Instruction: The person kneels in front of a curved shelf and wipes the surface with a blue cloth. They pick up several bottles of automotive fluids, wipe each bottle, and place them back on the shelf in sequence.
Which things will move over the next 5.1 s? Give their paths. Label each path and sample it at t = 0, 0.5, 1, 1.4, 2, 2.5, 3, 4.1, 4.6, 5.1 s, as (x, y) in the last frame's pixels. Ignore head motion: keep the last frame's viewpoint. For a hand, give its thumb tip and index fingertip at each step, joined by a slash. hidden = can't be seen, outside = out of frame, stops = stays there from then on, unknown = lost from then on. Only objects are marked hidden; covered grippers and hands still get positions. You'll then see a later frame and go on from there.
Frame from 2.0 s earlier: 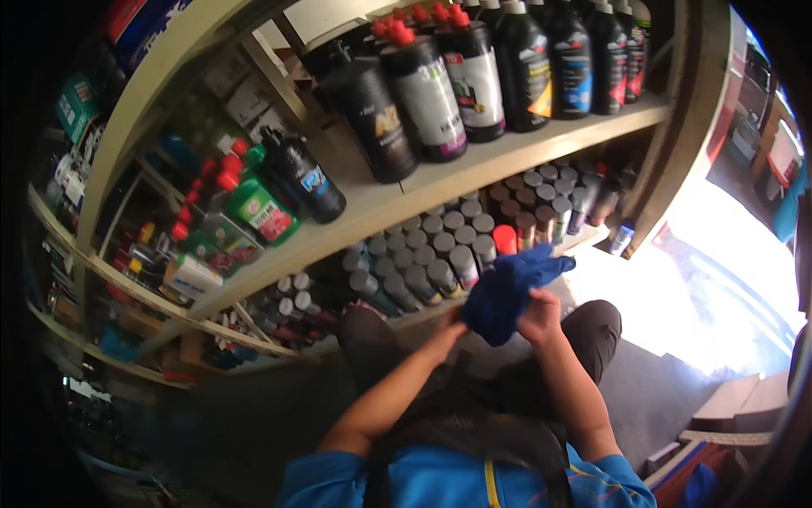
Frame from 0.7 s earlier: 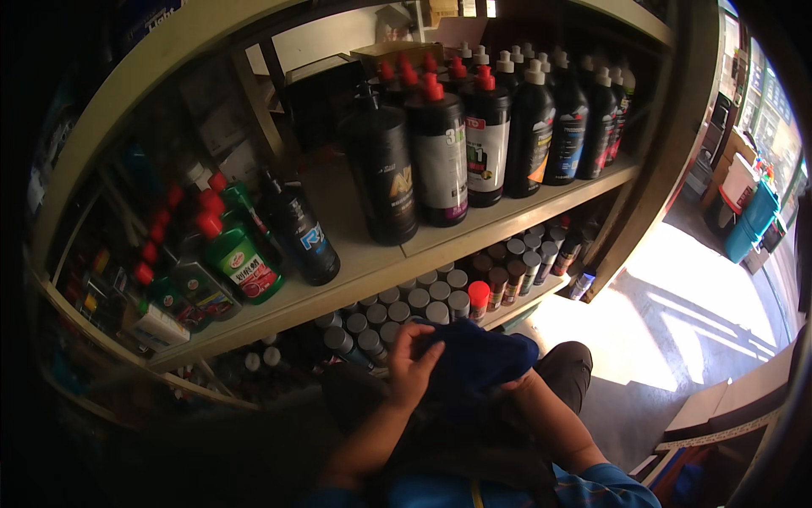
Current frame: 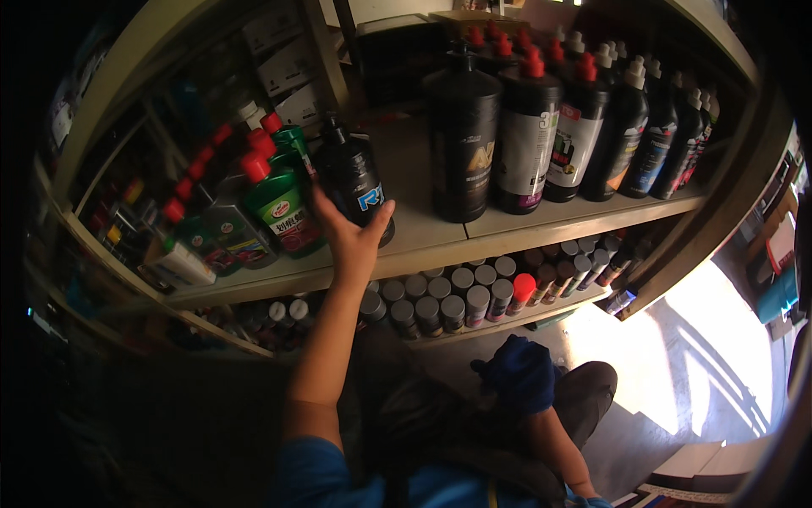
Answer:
blue cloth: (520, 373) (523, 379) (518, 379) (540, 383) (552, 340) (530, 353) (556, 359) (539, 381) (527, 377) (527, 380)
small black bottle with blue R7 label: (353, 184) (332, 183) (340, 190) stops
large black bottle with gold A7 label: (463, 142) (463, 142) (460, 135) (453, 197) (506, 373) (520, 377) (513, 372) (418, 164) (409, 152) (393, 144)
left hand: (384, 207)/(323, 180) (361, 199)/(303, 171) (479, 158)/(442, 116) (465, 253)/(443, 188) (491, 416)/(502, 348) (513, 399)/(496, 335) (506, 408)/(505, 336) (439, 177)/(384, 129) (420, 188)/(405, 151) (408, 206)/(420, 193)
right hand: (493, 364)/(508, 365) (501, 368)/(504, 373) (498, 370)/(503, 366) (512, 375)/(510, 365) (522, 317)/(514, 305) (506, 354)/(498, 330) (517, 347)/(526, 314) (529, 362)/(528, 368) (512, 373)/(514, 373) (509, 382)/(514, 381)

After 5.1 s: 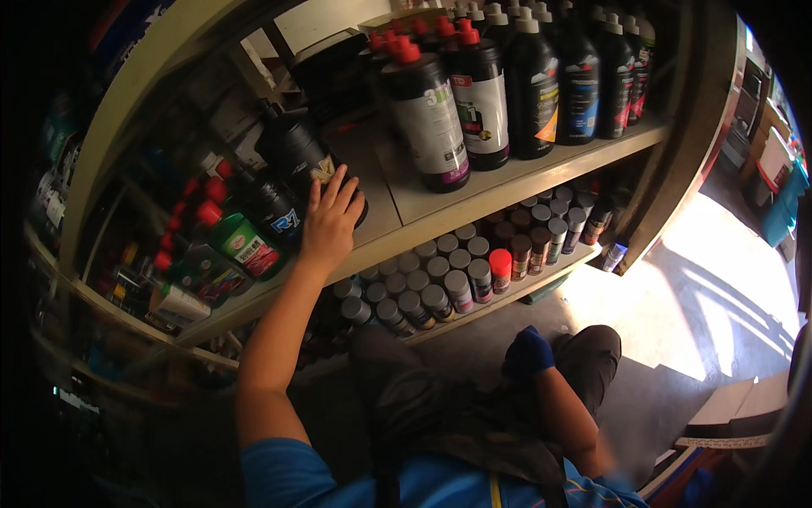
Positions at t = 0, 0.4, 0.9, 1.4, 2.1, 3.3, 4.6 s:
blue cloth: (527, 354) (523, 353) (521, 354) (535, 344) (479, 378) (500, 379) (535, 346)
red-capped 3-in-1 bottle with grey label: (426, 121) (426, 121) (426, 117) (439, 174) (495, 432) (507, 430) (376, 147)
left hand: (349, 211)/(359, 196) (350, 219)/(363, 203) (456, 147)/(411, 123) (471, 223)/(421, 159) (450, 449)/(499, 393) (452, 443)/(493, 416) (409, 161)/(362, 116)
right hand: (509, 360)/(513, 357) (503, 369)/(499, 353) (505, 362)/(508, 359) (515, 340)/(515, 332) (492, 390)/(475, 358) (481, 401)/(476, 393) (511, 348)/(512, 348)

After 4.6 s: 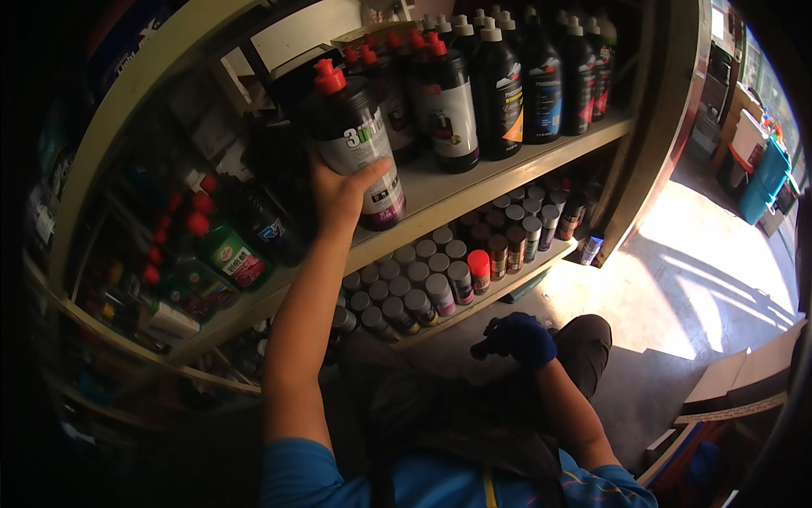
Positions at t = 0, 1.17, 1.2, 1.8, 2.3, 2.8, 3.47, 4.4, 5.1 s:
blue cloth: (520, 339) (511, 348) (510, 348) (507, 346) (506, 348) (513, 326) (465, 327) (503, 336) (438, 271)
red-capped 3-in-1 bottle with grey label: (358, 152) (328, 128) (321, 130) (309, 135) stops
red-capped 3-in-1 bottle with purple and white label: (391, 104) (391, 104) (391, 104) (391, 104) (380, 96) (394, 234) (468, 392) (457, 371) (395, 358)
left hand: (387, 166)/(340, 128) (362, 180)/(365, 169) (358, 180)/(361, 169) (358, 183)/(356, 173) (390, 105)/(356, 99) (419, 289)/(392, 211) (468, 415)/(490, 368) (470, 405)/(471, 341) (439, 382)/(421, 338)
right hand: (496, 343)/(498, 343) (491, 349)/(493, 350) (491, 349)/(493, 351) (490, 347)/(493, 350) (490, 342)/(488, 344) (503, 315)/(494, 306) (453, 362)/(426, 343) (467, 350)/(456, 322) (412, 261)/(411, 238)

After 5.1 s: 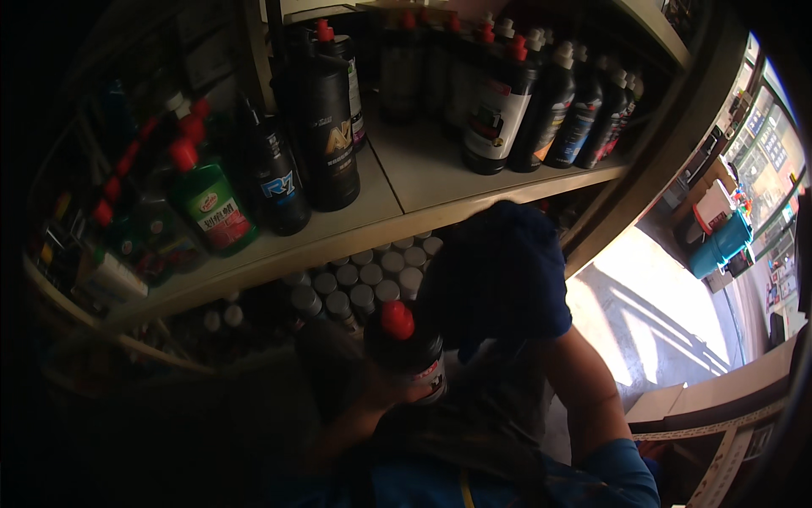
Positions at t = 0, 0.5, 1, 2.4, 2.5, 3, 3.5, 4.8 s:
blue cloth: (497, 273) (420, 188) (407, 162) (398, 160) (408, 175) (486, 241) (476, 330) (469, 336)
red-capped 3-in-1 bottle with purple and white label: (409, 358) (388, 357) (393, 350) (358, 341) (356, 330) (381, 176) (370, 107) (336, 104)
left hand: (438, 385)/(427, 337) (404, 399)/(406, 358) (408, 389)/(404, 349) (383, 376)/(359, 323) (381, 369)/(351, 310) (411, 205)/(366, 144) (400, 105)/(348, 91) (383, 155)/(374, 152)
right hand: (472, 257)/(470, 232) (386, 177)/(382, 162) (364, 144)/(363, 135) (370, 152)/(367, 145) (380, 165)/(378, 158) (465, 239)/(466, 230) (458, 340)/(465, 330) (452, 338)/(459, 328)

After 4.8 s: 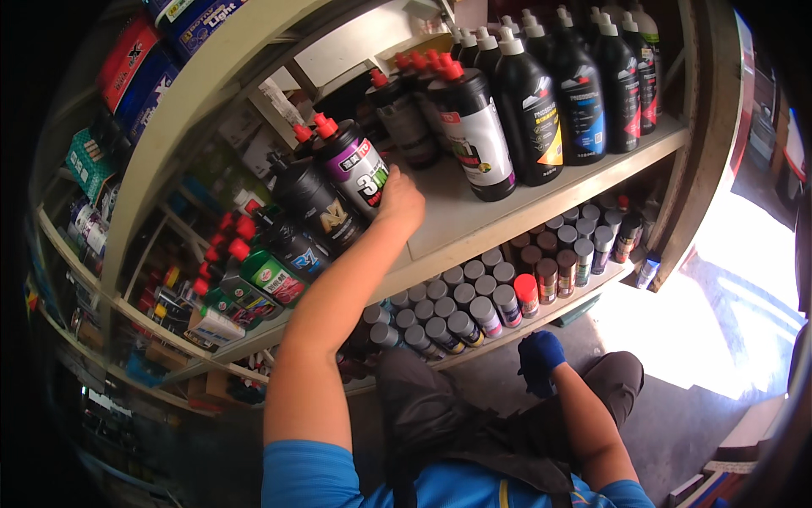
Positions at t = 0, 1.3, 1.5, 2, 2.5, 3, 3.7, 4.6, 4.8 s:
blue cloth: (540, 361) (531, 354) (533, 353) (531, 353) (531, 349) (534, 346) (543, 345) (557, 358) (550, 323)
red-capped 3-in-1 bottle with grey label: (308, 145) (347, 168) (351, 166) (362, 164) (332, 135) stops
red-capped 3-in-1 bottle with grey label: (403, 122) (403, 122) (403, 122) (403, 122) (394, 122) (367, 108) (397, 128) (428, 182) (444, 184)
left hand: (411, 203)/(406, 201) (323, 138)/(313, 137) (327, 133)/(317, 127) (335, 136)/(330, 119) (391, 73)/(366, 72) (388, 103)/(369, 98) (412, 103)/(385, 101) (450, 183)/(403, 146) (468, 191)/(413, 149)
right hand: (523, 363)/(531, 353) (512, 364)/(518, 354) (518, 352)/(520, 352) (517, 351)/(519, 353) (515, 348)/(519, 349) (515, 345)/(516, 342) (526, 347)/(529, 343) (532, 361)/(543, 351) (521, 315)/(535, 305)

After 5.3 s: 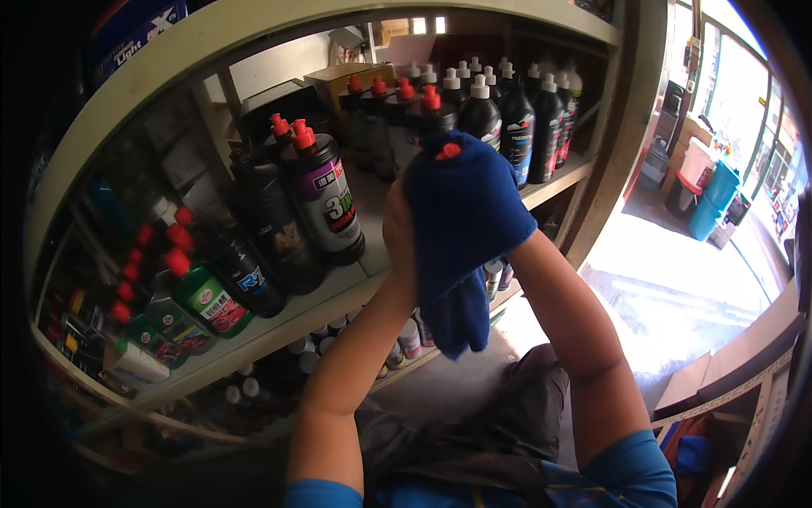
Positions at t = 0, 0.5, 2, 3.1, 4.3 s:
blue cloth: (463, 222) (496, 200) (416, 205) (458, 193) (473, 362)
red-capped 3-in-1 bottle with grey label: (444, 190) (442, 199) (414, 136) (397, 176) (357, 158)
left hand: (467, 224)/(413, 178) (467, 236)/(415, 171) (432, 190)/(394, 164) (420, 173)/(376, 153) (380, 202)/(345, 163)
right hand: (421, 178)/(430, 153) (439, 200)/(431, 167) (384, 186)/(371, 158) (414, 192)/(422, 172) (458, 349)/(461, 359)

